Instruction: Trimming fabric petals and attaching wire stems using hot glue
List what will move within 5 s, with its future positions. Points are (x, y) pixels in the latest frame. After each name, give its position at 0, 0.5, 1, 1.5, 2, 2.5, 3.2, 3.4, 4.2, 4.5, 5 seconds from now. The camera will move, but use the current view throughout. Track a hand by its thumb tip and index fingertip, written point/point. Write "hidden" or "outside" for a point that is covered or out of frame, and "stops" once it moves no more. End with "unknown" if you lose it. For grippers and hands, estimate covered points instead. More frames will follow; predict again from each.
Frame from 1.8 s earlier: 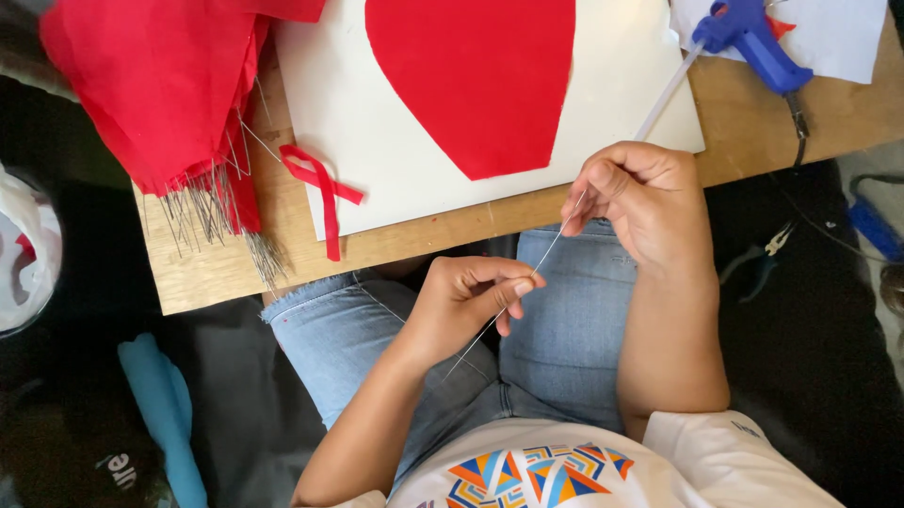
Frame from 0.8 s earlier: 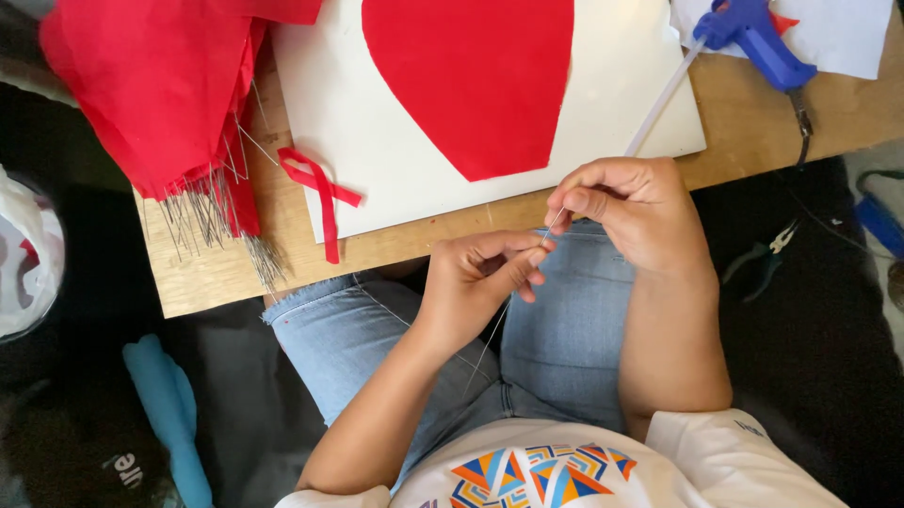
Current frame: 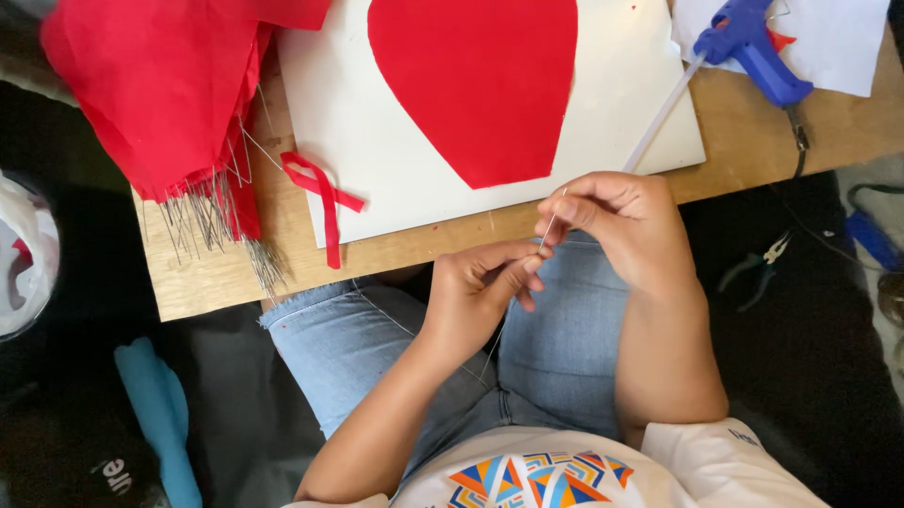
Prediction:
thin metal wire: (523, 282) (527, 273) (517, 258) (523, 265) (499, 273) (450, 167) (445, 185) (443, 193) (437, 186) (433, 187) (341, 171)
left hand: (537, 261)/(547, 254) (539, 261)/(548, 245) (530, 254)/(533, 240) (537, 257)/(550, 239) (513, 242)/(524, 226) (435, 149)/(450, 133) (432, 173)/(423, 156) (445, 191)/(433, 177) (426, 180)/(421, 162) (423, 181)/(418, 166) (296, 159)/(293, 144)
right hand: (552, 201)/(545, 213) (565, 195)/(558, 206) (555, 207)/(551, 215) (549, 209)/(547, 204) (580, 180)/(546, 163) (493, 247)/(488, 240) (508, 243)/(501, 235) (508, 250)/(499, 246) (502, 248)/(499, 243) (498, 249)/(495, 243) (541, 228)/(522, 230)

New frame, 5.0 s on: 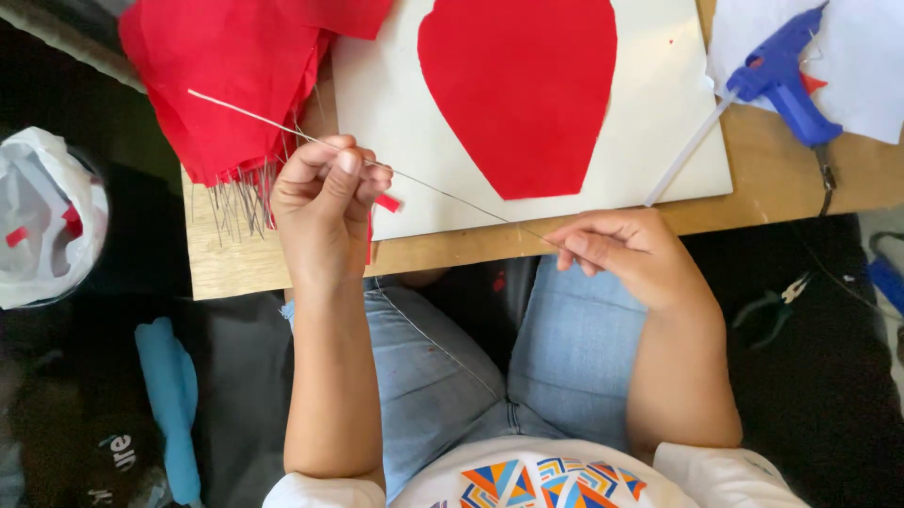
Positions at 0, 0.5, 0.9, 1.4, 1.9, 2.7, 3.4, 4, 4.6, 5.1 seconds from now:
thin metal wire: (388, 169) (371, 172) (380, 179) (371, 161) (384, 155) (300, 166) (598, 229) (556, 94) (507, 94) (505, 90)
left hand: (348, 154)/(347, 140) (373, 172)/(380, 161) (377, 175)/(385, 167) (429, 188)/(430, 177) (449, 189)/(449, 179) (386, 156)/(383, 151) (584, 179)/(587, 185) (506, 69)/(470, 10) (498, 83)/(465, 18) (484, 67)/(469, 11)
right hand: (571, 240)/(552, 240) (568, 239)/(555, 241) (568, 249)/(553, 258) (561, 256)/(543, 263) (563, 258)/(547, 255) (628, 198)/(617, 202) (615, 287)/(611, 277) (575, 170)/(572, 146) (533, 158)/(524, 129) (530, 156)/(522, 129)

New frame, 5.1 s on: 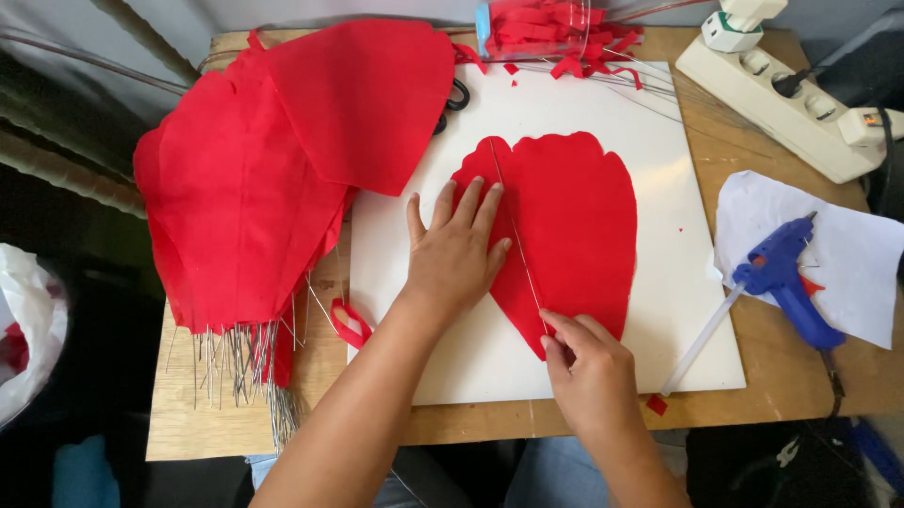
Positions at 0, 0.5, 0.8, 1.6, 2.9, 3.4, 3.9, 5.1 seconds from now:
thin metal wire: (527, 268) (524, 268) (524, 269) (525, 270) (521, 277) (517, 301) (517, 304) (520, 332)
red scalloped fabric petal: (554, 237) (554, 237) (554, 237) (554, 237) (554, 237) (548, 260) (552, 263) (553, 287)
blue hot glue gun: (780, 268) (780, 268) (780, 268) (780, 268) (780, 268) (780, 268) (780, 268) (834, 250)
white paper sheet: (808, 255) (808, 255) (808, 255) (808, 255) (808, 255) (808, 255) (808, 255) (834, 223)
left hand: (506, 239)/(496, 188) (510, 240)/(500, 190) (510, 241)/(502, 189) (526, 257)/(504, 196) (532, 294)/(506, 194) (525, 320)/(499, 215) (524, 321)/(501, 218) (527, 350)/(508, 241)
right hand: (549, 338)/(543, 310) (547, 337)/(541, 309) (547, 336)/(540, 308) (569, 390)/(571, 378) (547, 418)/(548, 400) (554, 449)/(558, 429) (556, 447)/(559, 427) (810, 278)/(856, 273)

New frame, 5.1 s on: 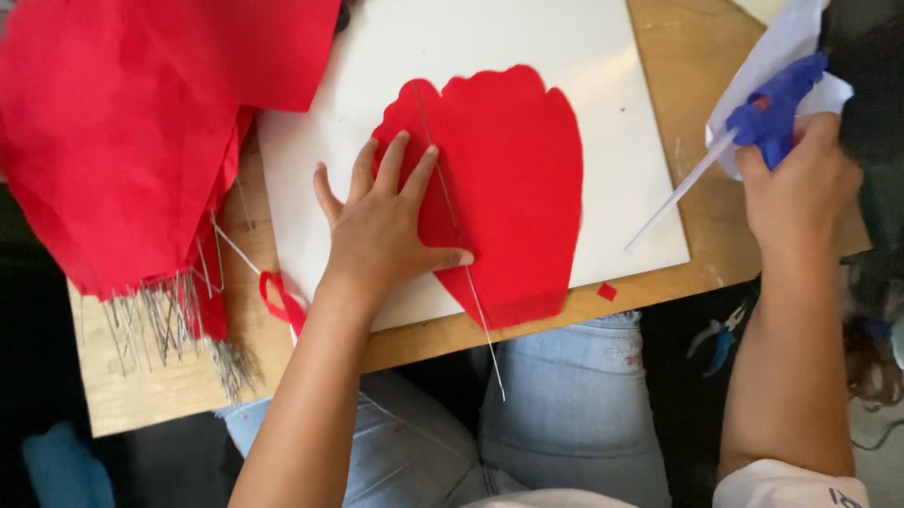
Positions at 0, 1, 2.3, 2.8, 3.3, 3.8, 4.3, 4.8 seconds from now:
blue hot glue gun: (773, 113) (538, 109) (461, 115) (463, 106) (451, 122) (464, 127) (604, 72) (740, 141)
white paper sheet: (774, 85) (742, 115) stops
right hand: (749, 146)/(793, 133) (528, 135)/(520, 148) (458, 145)/(480, 136) (467, 138)/(488, 128) (456, 150)/(476, 136) (482, 154)/(494, 131) (607, 133)/(639, 70) (781, 143)/(802, 118)

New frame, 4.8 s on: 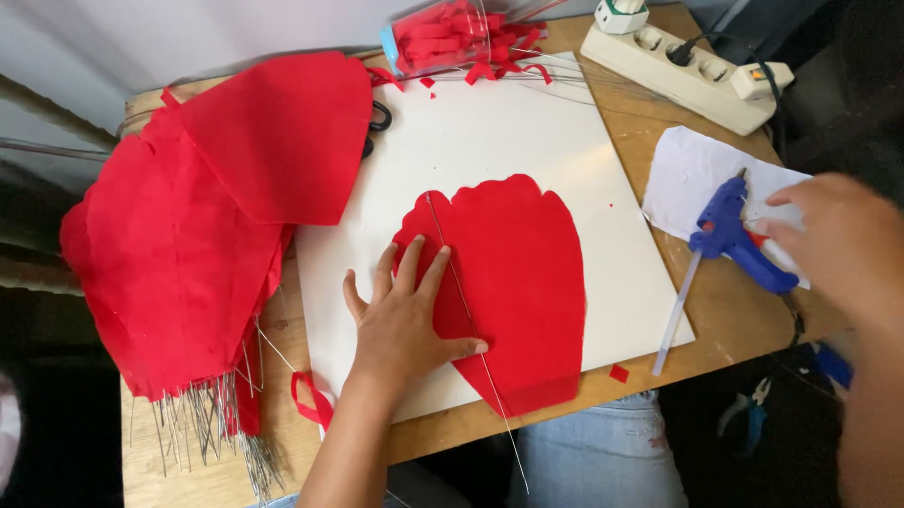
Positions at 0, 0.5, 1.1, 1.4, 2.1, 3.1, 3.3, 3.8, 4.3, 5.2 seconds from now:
long red fabric strip: hidden hidden (539, 11) (553, 17) (611, 276) (596, 345) (637, 466) (512, 369) (488, 290) (482, 289)
left hand: (490, 350)/(445, 248) (489, 349)/(444, 250) (489, 349)/(444, 249) (491, 349)/(443, 249) (489, 350)/(447, 250) (488, 352)/(442, 251) (487, 352)/(444, 252) (471, 355)/(437, 254) (461, 339)/(429, 248) (462, 340)/(430, 247)
right hand: (760, 224)/(774, 202) (537, 76)/(552, 68) outside outside (652, 371)/(658, 368) (612, 303)/(622, 304) outside/(677, 482) (467, 289)/(477, 295) (439, 211)/(431, 179) (440, 194)/(431, 178)

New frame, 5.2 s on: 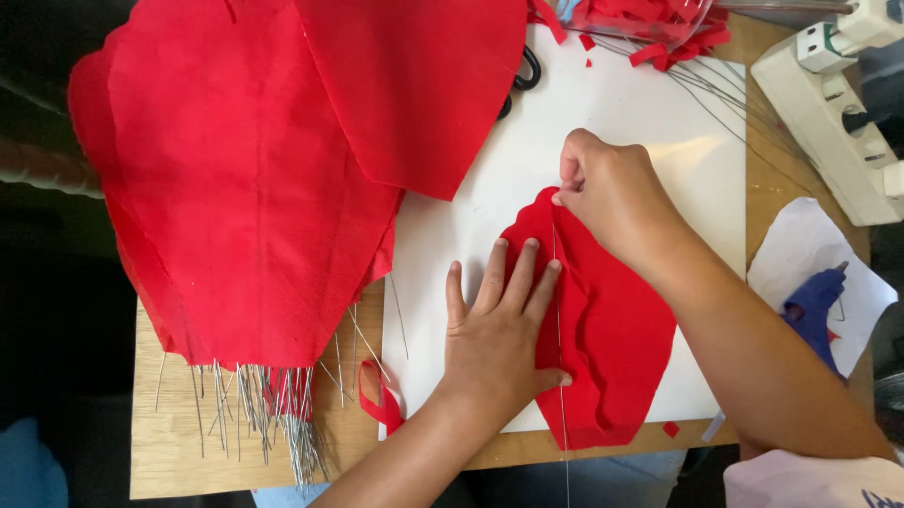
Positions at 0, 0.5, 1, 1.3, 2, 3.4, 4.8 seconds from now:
long red fabric strip: (582, 322) (581, 318) (579, 318) (579, 318) (577, 318) (577, 318) (580, 345)
left hand: (564, 382)/(552, 266) (563, 382)/(551, 266) (566, 381)/(551, 268) (563, 381)/(552, 268) (564, 383)/(552, 267) (571, 397)/(560, 282) (572, 400)/(565, 287)
right hand: (569, 200)/(571, 180) (585, 216)/(566, 208) (571, 229)/(556, 206) (571, 224)/(559, 196) (588, 199)/(570, 182) (609, 236)/(595, 176) (601, 461)/(613, 418)

